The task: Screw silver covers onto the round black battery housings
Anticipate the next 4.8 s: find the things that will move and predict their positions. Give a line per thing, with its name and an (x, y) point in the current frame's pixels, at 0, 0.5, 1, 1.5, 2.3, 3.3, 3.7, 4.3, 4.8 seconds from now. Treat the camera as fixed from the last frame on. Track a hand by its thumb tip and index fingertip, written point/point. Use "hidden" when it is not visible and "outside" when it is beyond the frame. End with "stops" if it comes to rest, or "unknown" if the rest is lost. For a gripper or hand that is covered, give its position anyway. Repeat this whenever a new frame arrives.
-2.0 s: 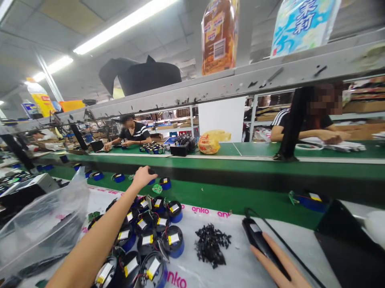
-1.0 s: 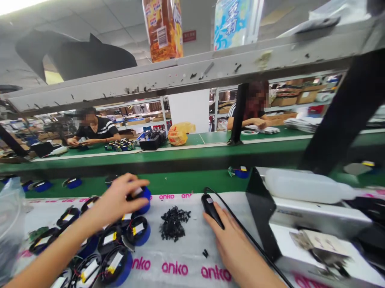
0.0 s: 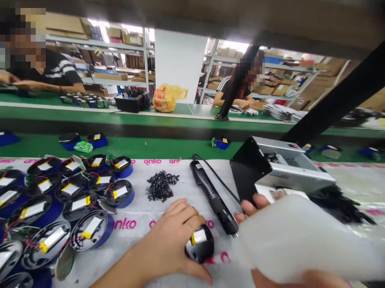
white plastic glue bottle: (301, 244) (278, 233) (270, 204) (261, 174) (230, 190) (221, 182) (230, 181) (238, 184) (257, 176)
round black and blue battery housing: (199, 242) (199, 240) (200, 241) (135, 285) outside outside hidden hidden hidden
round black and blue battery housing: (222, 143) (222, 143) (222, 143) (222, 143) (222, 143) (222, 143) (222, 143) (211, 138) (207, 195)
left hand: outside/(208, 227) (218, 281)/(207, 228) (217, 282)/(208, 230) (138, 257)/(146, 248) (82, 267)/(75, 248) (108, 237)/(115, 221) (118, 204)/(119, 206) (212, 142)/(208, 136) (197, 205)/(200, 180)
right hand: (286, 254)/(280, 189) (284, 238)/(273, 193) unknown

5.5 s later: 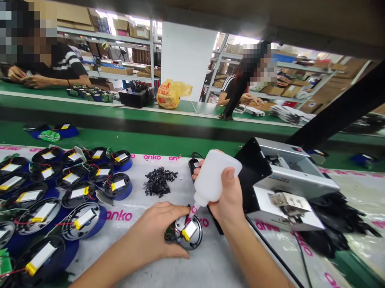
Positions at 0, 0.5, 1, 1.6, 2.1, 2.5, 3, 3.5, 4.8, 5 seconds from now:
white plastic glue bottle: (214, 178) (213, 173) (310, 140) (295, 155) stops
round black and blue battery housing: (188, 232) (192, 232) (194, 235) (200, 242) (206, 231) (201, 229) (192, 216) hidden (185, 213) (185, 217)
left hand: (189, 262)/(192, 212) (183, 257)/(190, 210) unknown
right hand: (231, 167)/(217, 151) (237, 155)/(221, 147) (340, 145)/(321, 115) (175, 211)/(167, 209) (186, 247)/(178, 212) (182, 243)/(174, 215) (184, 222)/(175, 201) unknown

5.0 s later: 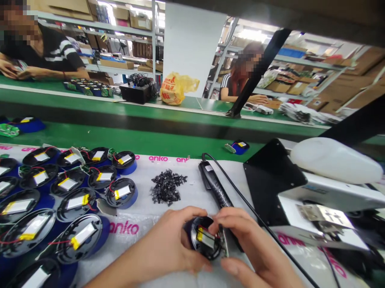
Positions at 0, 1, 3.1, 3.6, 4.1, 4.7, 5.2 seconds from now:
round black and blue battery housing: (205, 238) (194, 235) hidden (209, 239) (212, 243) (209, 244) (207, 244)
round glossy black cover: hidden hidden outside (255, 280) (236, 263) (219, 247) (216, 246)
left hand: (215, 276)/(213, 220) (204, 243)/(213, 223) unknown
right hand: (224, 256)/(220, 229) (206, 251)/(199, 232) outside outside/(245, 237) unknown

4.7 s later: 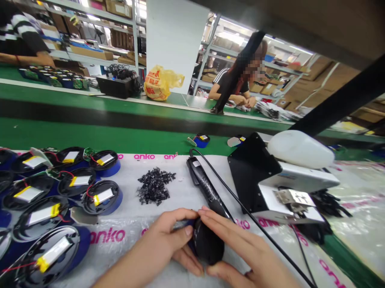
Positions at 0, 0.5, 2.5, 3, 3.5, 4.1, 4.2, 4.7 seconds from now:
black electric screwdriver: (208, 190) (208, 190) outside outside outside outside hidden outside
round black and blue battery housing: (200, 238) (197, 239) (225, 227) (228, 228) (228, 228) (231, 240) stops
round glossy black cover: (209, 240) (205, 239) (230, 228) (234, 229) (235, 228) (237, 242) stops
left hand: (201, 227)/(200, 218) (199, 257)/(207, 223) (237, 224)/(224, 213) (243, 227)/(237, 223) (240, 227)/(237, 220) (247, 277)/(240, 223) (248, 280)/(239, 224) (257, 283)/(247, 235)
right hand: (211, 266)/(200, 220) (205, 263)/(191, 221) unknown

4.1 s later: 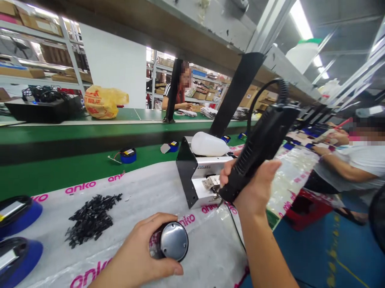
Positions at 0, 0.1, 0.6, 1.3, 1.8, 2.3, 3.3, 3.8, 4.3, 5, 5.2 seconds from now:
black electric screwdriver: (259, 150) (276, 164) (212, 165) (253, 164) (270, 156) (207, 156) (183, 185) (147, 189) (148, 190) (157, 190) (157, 190)
round black and blue battery housing: (171, 242) (170, 243) (169, 244) (167, 240) (170, 242) (170, 242) (161, 275) outside outside stops
round glossy black cover: (174, 241) (174, 242) (173, 242) (170, 238) (174, 240) (174, 241) (161, 275) outside outside stops
round black and blue battery housing: (128, 155) (128, 155) (128, 155) (128, 155) (128, 155) (128, 155) (128, 155) (128, 155) (100, 161) (147, 257) (147, 257)
left hand: (182, 270)/(180, 221) (182, 274)/(179, 223) (184, 273)/(183, 230) (173, 261)/(182, 222) (180, 274)/(177, 215) (180, 273)/(180, 226) outside/(186, 240) (68, 155)/(63, 150) (116, 159)/(115, 155) (119, 263)/(140, 218) (99, 204)/(102, 211)
right hand: (287, 161)/(237, 159) (310, 174)/(235, 164) (221, 199)/(180, 176) (266, 193)/(213, 162) (297, 166)/(230, 154) (201, 203)/(174, 174) (167, 177)/(179, 144) (164, 211)/(140, 185) (155, 212)/(147, 180) (157, 208)/(138, 198) (155, 207)/(140, 213)

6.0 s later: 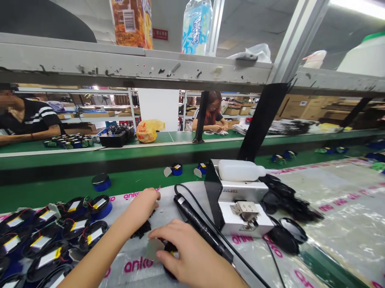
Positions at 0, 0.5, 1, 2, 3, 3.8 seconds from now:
round black and blue battery housing: (173, 262) (174, 259) (176, 258) (172, 256) (173, 254) (171, 251)
left hand: (158, 202)/(160, 200) (164, 223)/(163, 222) (156, 221)/(160, 219) (160, 225)/(162, 223) (160, 228)/(164, 229) (160, 225)/(162, 228)
right hand: (158, 256)/(146, 240) (172, 238)/(161, 229) (174, 232)/(169, 223) (165, 228)/(172, 227) (168, 220)/(171, 220) (169, 225)/(167, 225)

